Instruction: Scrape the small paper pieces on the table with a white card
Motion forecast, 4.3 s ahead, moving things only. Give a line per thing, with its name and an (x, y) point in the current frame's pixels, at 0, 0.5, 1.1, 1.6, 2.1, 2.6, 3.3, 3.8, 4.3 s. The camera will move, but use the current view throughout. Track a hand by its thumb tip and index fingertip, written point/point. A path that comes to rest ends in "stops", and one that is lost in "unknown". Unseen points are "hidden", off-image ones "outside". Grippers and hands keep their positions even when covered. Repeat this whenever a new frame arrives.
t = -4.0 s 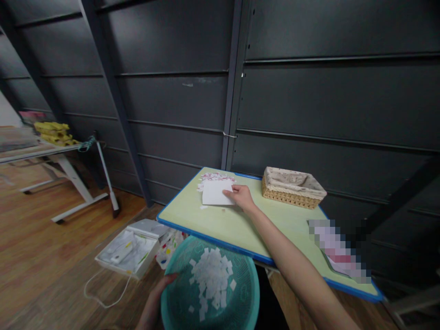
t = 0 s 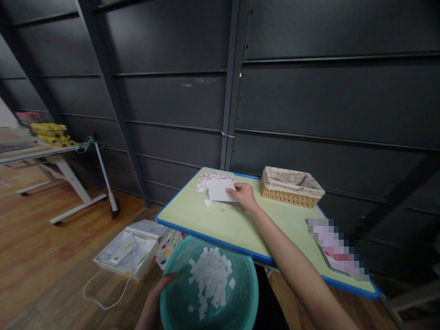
white card: (221, 190) (229, 200) (226, 209) (225, 190) (223, 203) (221, 192) (229, 184) (222, 191) (224, 191)
small white paper pieces: (208, 202) (214, 218) (216, 231) (210, 216) (211, 222) (210, 216) (210, 210) stops
right hand: (229, 190)/(229, 193) (234, 195)/(239, 197) (231, 203)/(237, 202) (231, 188)/(234, 190) (228, 199)/(234, 200) (228, 190)/(232, 194) (235, 184)/(236, 187) (229, 190)/(232, 194) (231, 189)/(232, 193)

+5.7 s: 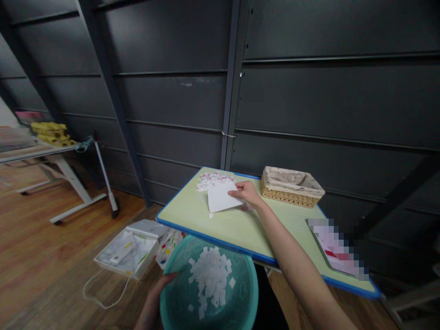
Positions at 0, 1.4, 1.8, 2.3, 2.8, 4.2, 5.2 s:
white card: (224, 197) (228, 202) (228, 204) (227, 204) (227, 206) (222, 198) (227, 186)
small white paper pieces: (210, 215) (215, 223) (215, 224) (215, 225) (214, 227) hidden hidden
right hand: (230, 194)/(234, 196) (234, 197)/(237, 197) (233, 200)/(237, 200) (234, 199)/(237, 199) (231, 201)/(239, 201) (230, 194)/(231, 194) (234, 184)/(234, 188)

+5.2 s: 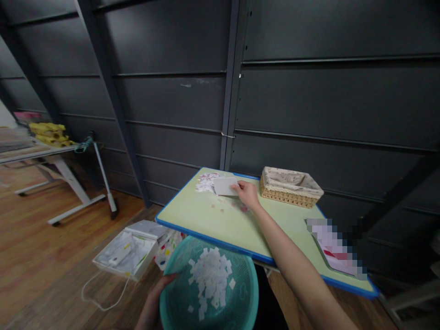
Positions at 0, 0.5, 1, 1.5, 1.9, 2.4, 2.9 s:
white card: (226, 186) (227, 185) (224, 186) (218, 189) (216, 192) (213, 196) (216, 196)
left hand: (179, 275)/(183, 267) (178, 275)/(184, 272) (180, 276)/(184, 273) (179, 276)/(183, 273) (180, 276)/(183, 275) (177, 275)/(179, 278) (177, 274)/(180, 276)
right hand: (233, 185)/(233, 189) (234, 184)/(233, 188) (231, 186)/(231, 188) (226, 188)/(228, 194) (224, 191)/(227, 197) (223, 193)/(231, 199) (223, 194)/(233, 199)

